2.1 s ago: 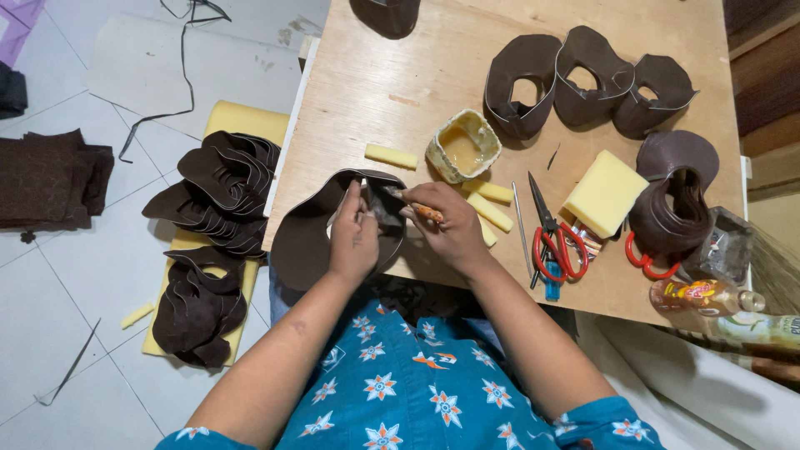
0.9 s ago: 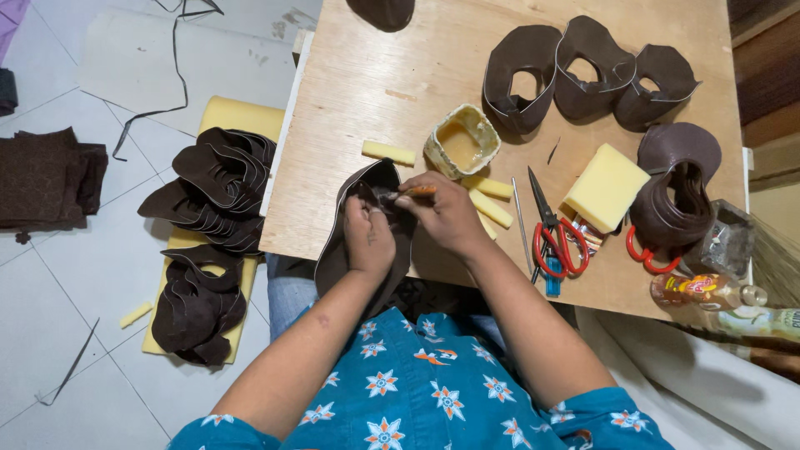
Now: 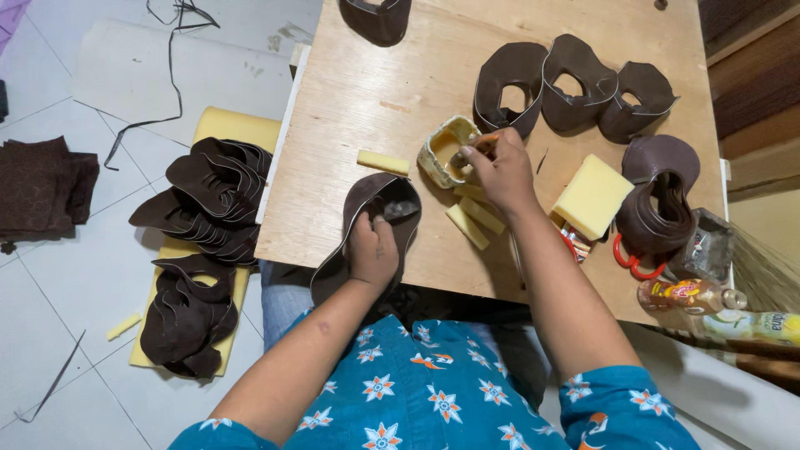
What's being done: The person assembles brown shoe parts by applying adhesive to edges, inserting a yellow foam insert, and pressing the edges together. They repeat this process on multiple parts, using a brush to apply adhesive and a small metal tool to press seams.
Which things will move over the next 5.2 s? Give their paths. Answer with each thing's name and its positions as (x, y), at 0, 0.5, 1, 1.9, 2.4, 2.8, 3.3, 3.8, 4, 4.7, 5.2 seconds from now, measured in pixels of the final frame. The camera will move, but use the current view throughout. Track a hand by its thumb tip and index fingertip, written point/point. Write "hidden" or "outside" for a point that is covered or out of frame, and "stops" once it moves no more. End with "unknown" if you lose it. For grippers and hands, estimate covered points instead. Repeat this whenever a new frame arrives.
brown leather shoe upper: (362, 244) (364, 243) (360, 243) (355, 244) (354, 244) (353, 244) (355, 243) (356, 246) (358, 243) (342, 239) (340, 238)
orange-handled glue brush: (479, 148) (475, 186) (422, 202) (419, 201) (405, 196) (400, 197) (406, 206) (423, 211) (440, 199) (532, 173) (503, 172)
right hand: (468, 147)/(475, 141) (474, 182)/(470, 180) (414, 212)/(423, 201) (416, 212)/(414, 202) (399, 206)/(396, 194) (398, 207)/(391, 195) (403, 212)/(404, 202) (413, 217)/(419, 208) (437, 192)/(436, 193) (551, 168)/(540, 171) (486, 203)/(485, 195)

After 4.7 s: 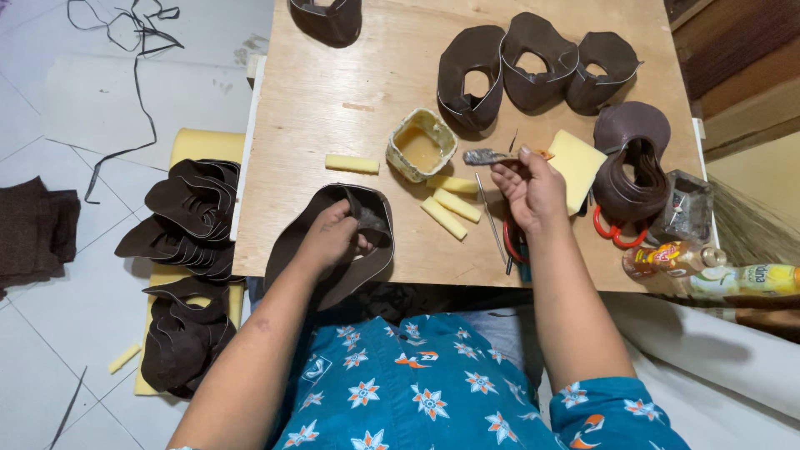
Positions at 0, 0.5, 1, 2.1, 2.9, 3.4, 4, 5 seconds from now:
brown leather shoe upper: (328, 245) (325, 244) (324, 244) (310, 194) (324, 192) (283, 193) (280, 208) (276, 215)
orange-handled glue brush: (506, 156) (477, 159) stops
yellow foam strip: (456, 205) (456, 205) (456, 205) (456, 205) (456, 205) (448, 204) (455, 192) (445, 193)
yellow foam strip: (452, 184) (452, 184) (452, 184) (452, 184) (452, 184) (452, 184) (452, 184) (446, 207)
yellow foam strip: (444, 217) (444, 217) (435, 219) hidden hidden (435, 244) stops
left hand: (356, 222)/(369, 215) (358, 223)/(368, 217) (359, 226)/(354, 226) (362, 238)/(324, 207) (360, 253)/(341, 229) (340, 242)/(316, 227) (354, 253)/(330, 239) (354, 253)/(329, 239)
right hand: (525, 149)/(516, 153) (465, 191)/(464, 184) (438, 209)/(447, 190) (392, 229)/(393, 217) (404, 231)/(395, 217) (451, 214)/(460, 200) (453, 212)/(460, 201) (457, 203)/(459, 190)

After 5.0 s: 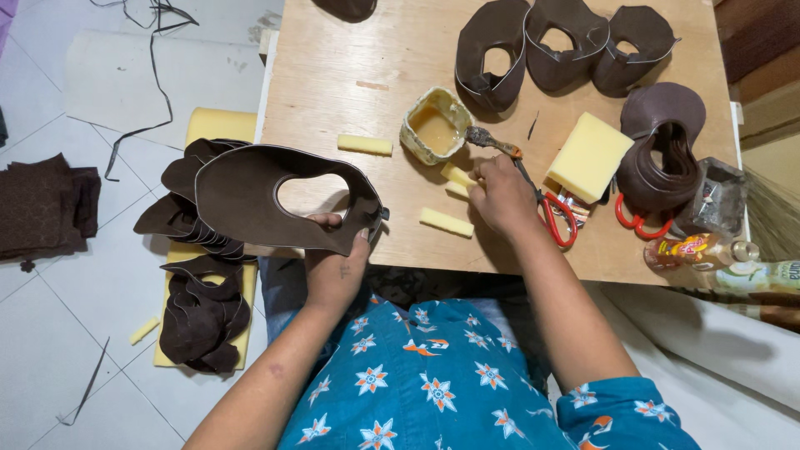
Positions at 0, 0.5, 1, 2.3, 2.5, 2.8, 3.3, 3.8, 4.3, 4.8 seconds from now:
brown leather shoe upper: (288, 196) (288, 194) (338, 246) (362, 249) stops
yellow foam strip: (459, 176) (423, 205) (404, 184) (362, 211) (365, 205) (364, 205) (369, 203) (369, 205) (364, 205) (361, 201)
left hand: (365, 236)/(340, 221) (368, 236)/(354, 224) (414, 267)/(398, 279) (381, 215)/(378, 203) (384, 214)/(378, 205) (386, 216)/(374, 214) stops
right hand: (472, 188)/(475, 175) (429, 222)/(439, 215) (399, 215)/(414, 205) (395, 220)/(396, 210) (394, 206)/(397, 204) (388, 206)/(395, 183) (396, 204)/(405, 182) (399, 209)/(399, 197) (383, 205)/(383, 181) (386, 206)/(390, 195)

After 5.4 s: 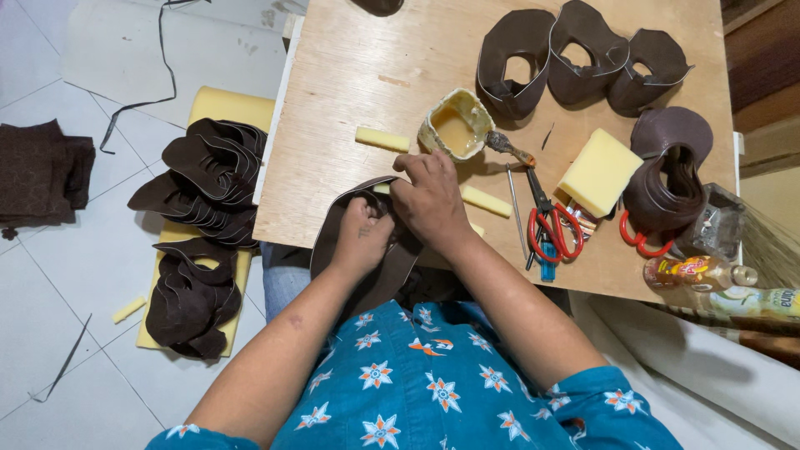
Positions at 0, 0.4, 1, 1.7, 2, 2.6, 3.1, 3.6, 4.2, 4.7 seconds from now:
brown leather shoe upper: (362, 244) (364, 243) (366, 242) (369, 243) (373, 245) (380, 246) (378, 240) (375, 238) (379, 240) (381, 241)
yellow foam strip: (382, 189) hidden hidden (410, 216) hidden hidden hidden hidden hidden hidden
left hand: (392, 215)/(382, 211) (395, 220)/(383, 213) (389, 217)/(378, 212) (398, 215)/(398, 239) (396, 222)/(392, 248) (400, 228)/(404, 237) (402, 222)/(409, 232) (402, 223)/(405, 230) (407, 228)/(410, 229) (409, 233)/(413, 237)
right hand: (398, 194)/(401, 192) (396, 192)/(399, 193) (405, 189)/(419, 181) (421, 209)/(427, 198) (417, 215)/(423, 205) (425, 212)/(426, 204) (419, 217)/(427, 209) (421, 207)/(428, 209) (420, 213)/(426, 204) (420, 216)/(427, 204)

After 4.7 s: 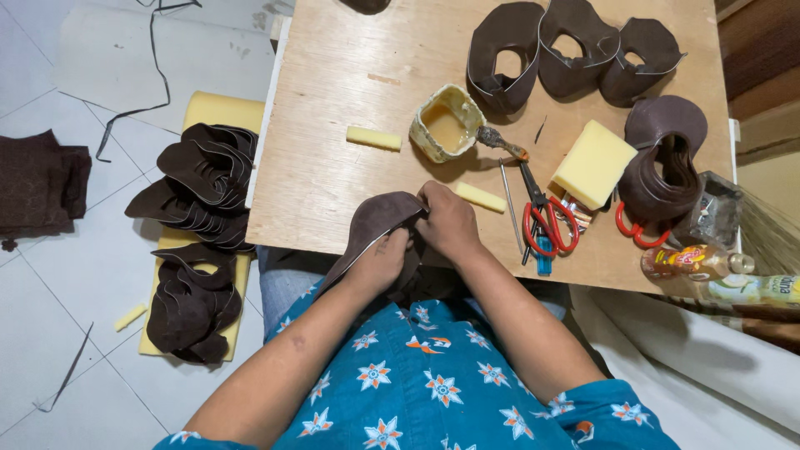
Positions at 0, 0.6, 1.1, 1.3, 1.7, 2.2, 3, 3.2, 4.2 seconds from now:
brown leather shoe upper: (378, 240) (368, 241) (359, 234) (358, 233) (371, 236) (369, 236) (350, 199) (355, 228) (362, 228)
yellow foam strip: hidden hidden (407, 199) (412, 202) hidden hidden hidden hidden (398, 185)
left hand: (405, 231)/(409, 235) (381, 210)/(396, 211) (396, 185)/(404, 196) (406, 188)/(406, 209) (404, 212)/(401, 230) (409, 201)/(408, 216) (439, 186)/(423, 181) (419, 191)/(397, 188) (404, 199)/(393, 190)
right hand: (416, 214)/(423, 202) (418, 217)/(418, 208) (427, 202)/(424, 210) (426, 204)/(426, 210) (420, 210)/(419, 196) (428, 204)/(425, 191) (436, 186)/(434, 183) (432, 197)/(424, 183) (405, 192)/(405, 180)

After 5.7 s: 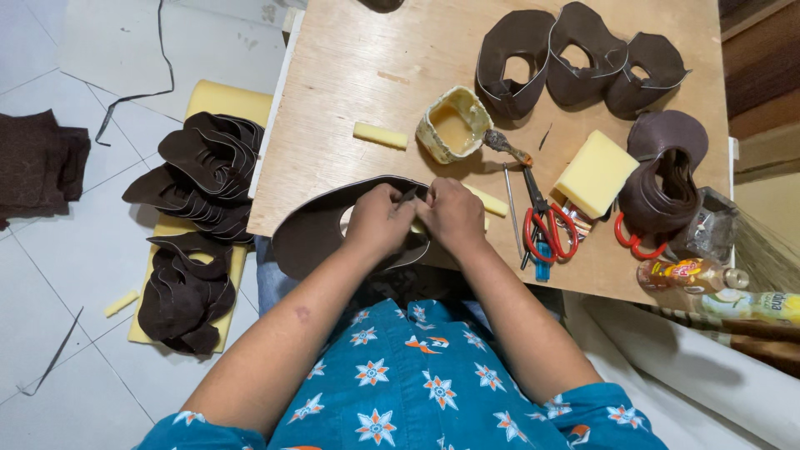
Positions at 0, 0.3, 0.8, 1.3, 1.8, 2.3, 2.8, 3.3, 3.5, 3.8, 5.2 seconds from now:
brown leather shoe upper: (344, 229) (342, 228) (345, 227) (348, 227) (349, 228) (352, 228) (352, 234) (355, 229) (358, 228) (362, 227) (399, 258)
yellow foam strip: (416, 226) (414, 224) (410, 213) (410, 202) (410, 198) (411, 199) (414, 202) (418, 205) (415, 197) hidden hidden
left hand: (410, 205)/(397, 205) (400, 217)/(393, 209) (400, 207)/(409, 197) (406, 210)/(411, 193) (407, 209)/(408, 187) (405, 208)/(407, 186) (407, 218)/(413, 211) (409, 204)/(385, 195) (408, 211)/(395, 200) (408, 215)/(404, 202) (389, 214)/(397, 174)
right hand: (417, 203)/(433, 199) (415, 201)/(426, 187) (425, 195)/(425, 187) (414, 202)/(421, 196) (417, 202)/(423, 201) (417, 204)/(426, 192) (417, 199)/(420, 185) (427, 198)/(430, 181) (424, 209)/(434, 192) (425, 213)/(436, 194) (405, 195)/(411, 179)

